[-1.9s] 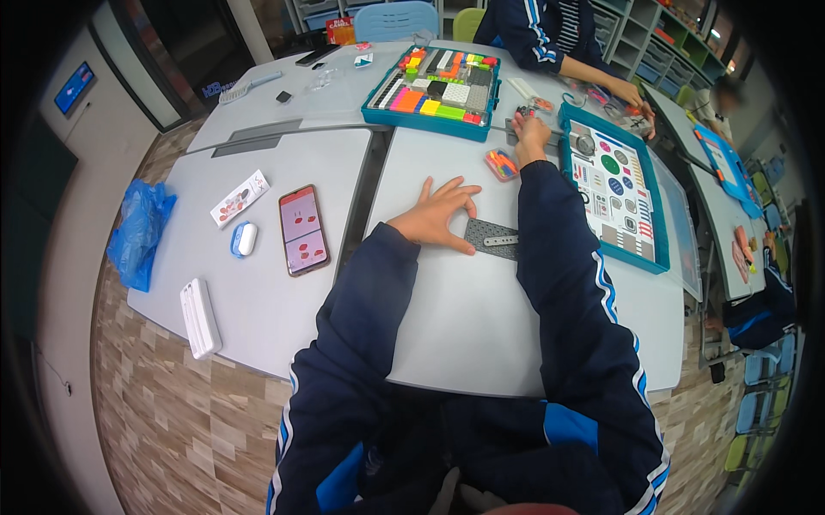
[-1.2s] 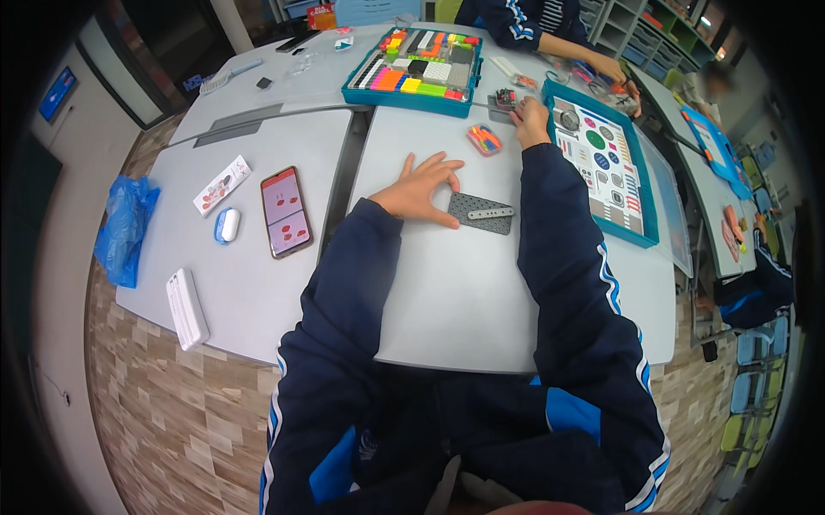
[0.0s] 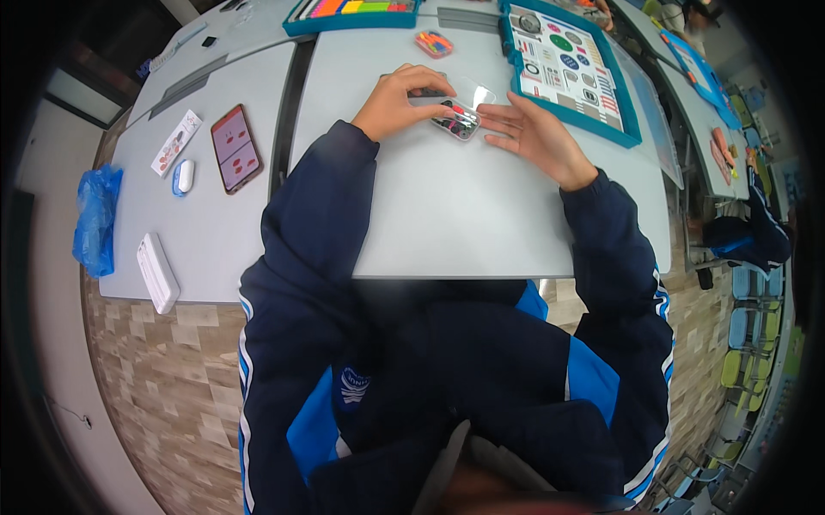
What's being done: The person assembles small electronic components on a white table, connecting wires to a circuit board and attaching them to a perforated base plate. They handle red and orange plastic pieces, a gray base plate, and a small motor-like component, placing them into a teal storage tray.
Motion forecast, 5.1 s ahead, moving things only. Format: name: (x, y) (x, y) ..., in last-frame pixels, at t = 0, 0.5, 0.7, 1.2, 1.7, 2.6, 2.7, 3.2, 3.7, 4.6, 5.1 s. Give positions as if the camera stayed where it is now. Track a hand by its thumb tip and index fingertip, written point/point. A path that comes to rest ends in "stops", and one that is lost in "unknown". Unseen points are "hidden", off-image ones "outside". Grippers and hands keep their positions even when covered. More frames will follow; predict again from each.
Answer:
small clear plastic parts box: (456, 121) (460, 136) (459, 132) (453, 125) (462, 121) (464, 108) (465, 103) (468, 99) stops
left hand: (449, 115)/(452, 94) (458, 130)/(461, 124) (457, 138)/(462, 95) (453, 149)/(452, 95) (454, 137)/(456, 114) (450, 122)/(457, 105) (450, 116)/(457, 98) (450, 116)/(463, 89) (453, 118)/(471, 93) stops
right hand: (513, 94)/(485, 107) (502, 107)/(482, 119) (492, 112)/(484, 101) (475, 150)/(468, 112) (478, 137)/(473, 118) (479, 124)/(475, 109) (479, 122)/(474, 104) (577, 323)/(618, 321) outside unknown

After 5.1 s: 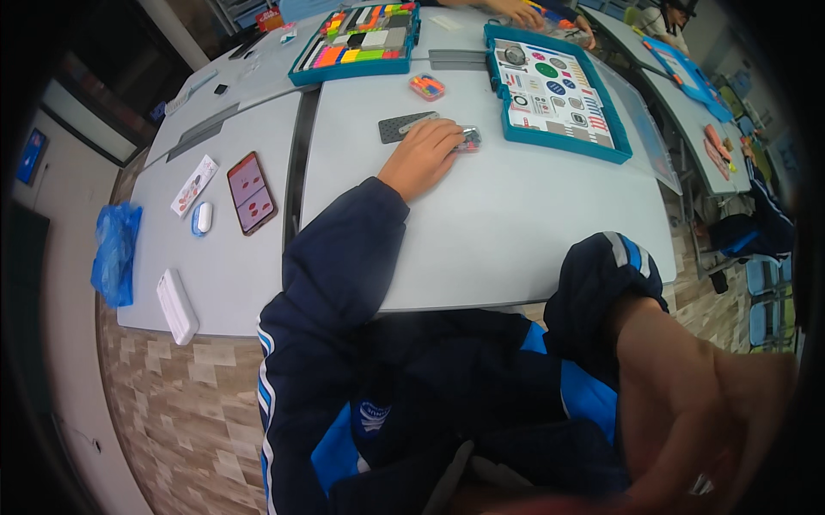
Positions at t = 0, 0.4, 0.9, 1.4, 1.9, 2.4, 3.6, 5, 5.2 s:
left hand: (452, 156)/(464, 138) (454, 154)/(458, 145) (450, 153)/(456, 143) (449, 152)/(456, 140) (448, 151)/(444, 114) (454, 162)/(449, 121) (454, 155)/(458, 132) (464, 161)/(454, 115) (440, 149)/(436, 106)

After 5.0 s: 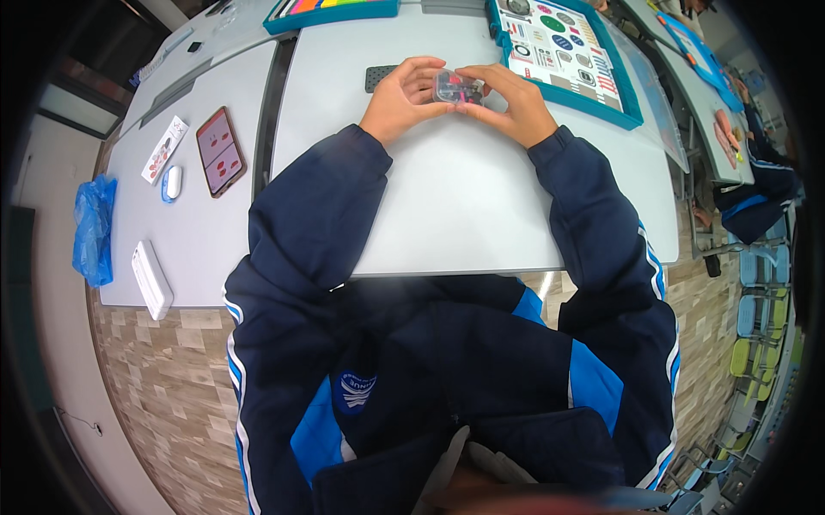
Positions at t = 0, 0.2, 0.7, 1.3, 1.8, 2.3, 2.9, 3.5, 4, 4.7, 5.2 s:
small clear plastic parts box: (459, 89) (467, 86) (457, 18) (465, 19) stops
gray perforated base plate with beam: (388, 79) (388, 79) (392, 79) (413, 50) (438, 30) (442, 31) (446, 31) (441, 30) (447, 32) (455, 35) (455, 35)
teal tray of colorful building pieces: (335, 3) (335, 3) (335, 3) outside outside (320, 6) (307, 32) (297, 42) (304, 39) stops
smartphone with lit screen: (220, 151) (220, 151) (220, 151) (220, 151) (220, 151) (220, 151) (220, 151) (220, 151) (221, 148) (194, 153) (194, 153)
left hand: (455, 109)/(446, 60) (428, 96)/(425, 49) (394, 94)/(381, 67) (384, 35)/(381, 6) (379, 26)/(374, 3) (350, 59)/(333, 42) (277, 112)/(264, 91) (232, 130)/(201, 116) (251, 144)/(206, 140) outside outside
right hand: (463, 108)/(461, 72) (464, 99)/(466, 66) (456, 27)/(467, 17) (432, 65)/(439, 49) (449, 44)/(451, 32) (453, 45)/(457, 35) (459, 43)/(462, 32) (444, 38)/(453, 25) (418, 52)/(416, 38) (402, 69)/(397, 55) (400, 68)/(399, 56)

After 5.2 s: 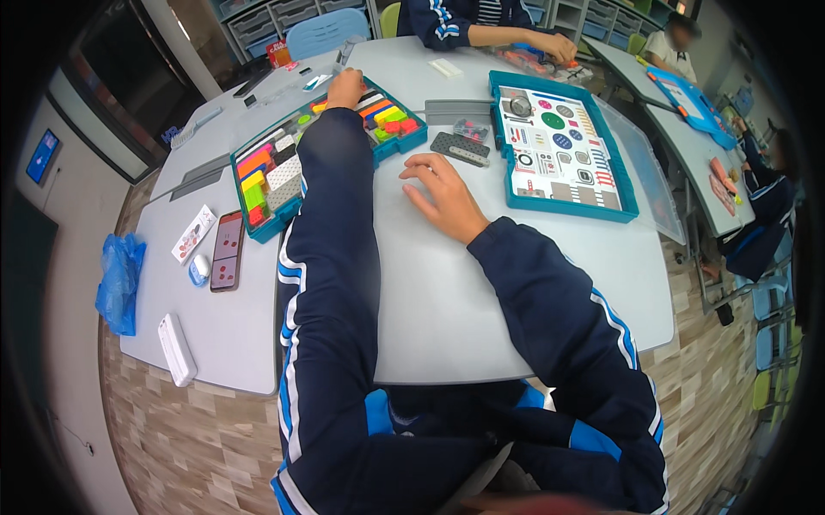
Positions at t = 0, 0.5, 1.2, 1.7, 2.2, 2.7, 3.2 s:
small white and metal component: hidden (384, 146) (419, 224) (395, 278) (405, 258) (439, 232) (450, 203)
orange plastic piece: hidden hidden hidden hidden (363, 87) (413, 227) (432, 240)
left hand: (359, 83)/(361, 80) (381, 135)/(391, 136) (333, 77)/(332, 76) (345, 90)/(351, 87) (353, 86)/(361, 81) (405, 224)/(410, 211) (430, 244)/(430, 227)
right hand: (410, 190)/(409, 178) (427, 170)/(426, 152) (419, 234)/(424, 225) (400, 276)/(404, 267) (406, 258)/(410, 248) (447, 238)/(446, 223) (453, 210)/(445, 199)

